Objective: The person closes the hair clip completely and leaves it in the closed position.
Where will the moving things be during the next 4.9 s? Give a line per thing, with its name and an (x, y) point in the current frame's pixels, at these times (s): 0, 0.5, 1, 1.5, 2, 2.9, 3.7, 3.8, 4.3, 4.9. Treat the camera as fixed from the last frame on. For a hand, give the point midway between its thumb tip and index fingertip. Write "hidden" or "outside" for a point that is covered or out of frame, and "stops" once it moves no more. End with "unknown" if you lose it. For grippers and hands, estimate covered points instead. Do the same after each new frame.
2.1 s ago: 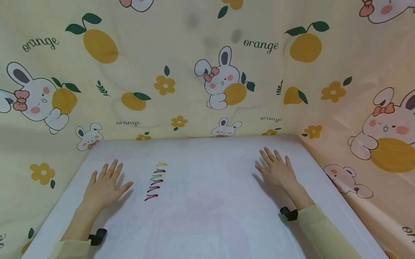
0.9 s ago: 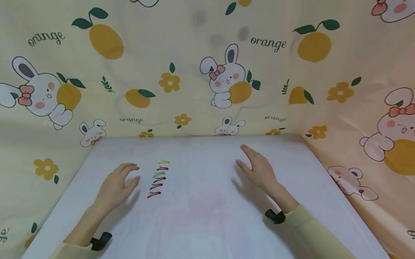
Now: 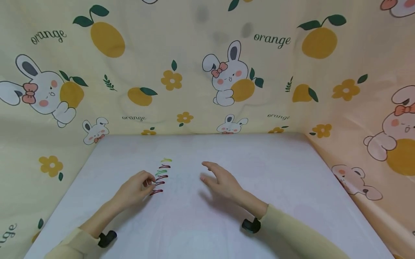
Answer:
red snap hair clip: (157, 191) (158, 191) (158, 191) (160, 186) (164, 183) (179, 171) (197, 158) (200, 157) (209, 155) (214, 156)
left hand: (158, 184) (160, 191) (159, 192) (160, 188) (165, 184) (179, 172) (199, 157) (201, 156) (209, 155) (213, 155)
right hand: (205, 170) (190, 180) (179, 181) (174, 183) (172, 182) (186, 170) (205, 158) (207, 157) (217, 156) (222, 157)

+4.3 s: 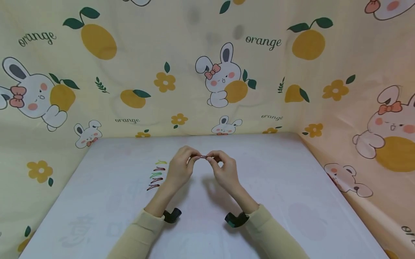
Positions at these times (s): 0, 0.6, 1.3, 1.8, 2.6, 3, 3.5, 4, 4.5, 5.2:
red snap hair clip: (203, 157) (208, 157) (208, 157) (208, 159) (208, 160) (208, 160) (207, 161) (209, 159) (209, 159) (212, 153)
left hand: (203, 156) (207, 156) (207, 158) (208, 159) (208, 160) (208, 160) (208, 161) (210, 161) (209, 160) (213, 154)

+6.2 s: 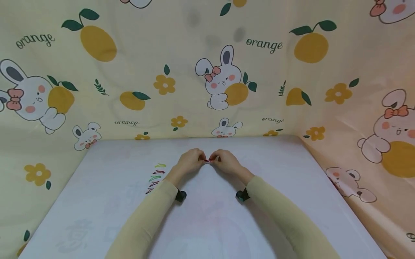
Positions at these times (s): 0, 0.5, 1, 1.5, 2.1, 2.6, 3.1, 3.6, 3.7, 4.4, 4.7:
red snap hair clip: (149, 191) (149, 191) (149, 191) (149, 191) (149, 191) (149, 191) (149, 191) (151, 191) (152, 191) (155, 186) (158, 182)
left hand: (208, 161) (208, 162) (208, 162) (204, 158) (184, 160) (164, 175) (154, 186) (154, 191) (153, 192) (155, 187) (159, 183)
right hand: (214, 161) (214, 162) (214, 162) (216, 156) (212, 154) (197, 159) (179, 171) (168, 182) (166, 184) (162, 186) (166, 181)

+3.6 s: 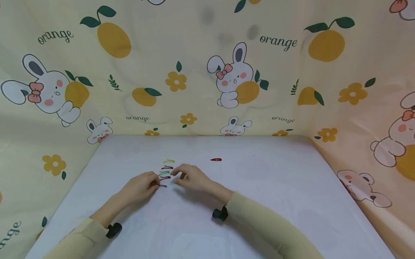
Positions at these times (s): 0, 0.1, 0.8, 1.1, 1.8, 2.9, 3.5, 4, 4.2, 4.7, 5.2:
red snap hair clip: (161, 186) (162, 186) (165, 181) (169, 177) (190, 163) (223, 156) (223, 156) (222, 157) stops
left hand: (163, 186) (162, 187) (165, 182) (168, 179) (188, 164) (223, 155) (222, 157) stops
right hand: (177, 178) (175, 180) (171, 181) (175, 177) (196, 164) (230, 157) (230, 158) (228, 159) stops

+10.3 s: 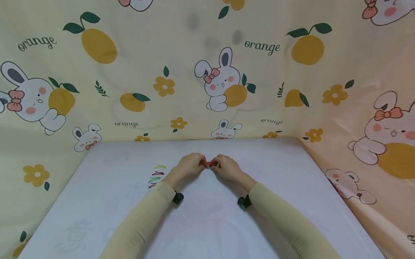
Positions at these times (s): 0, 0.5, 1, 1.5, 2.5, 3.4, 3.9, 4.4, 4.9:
left hand: (208, 167) (208, 167) (209, 167) (207, 164) (182, 156) (160, 179) (157, 185) stops
right hand: (215, 167) (215, 167) (215, 167) (215, 164) (197, 156) (173, 173) (167, 179) (166, 182) (166, 183)

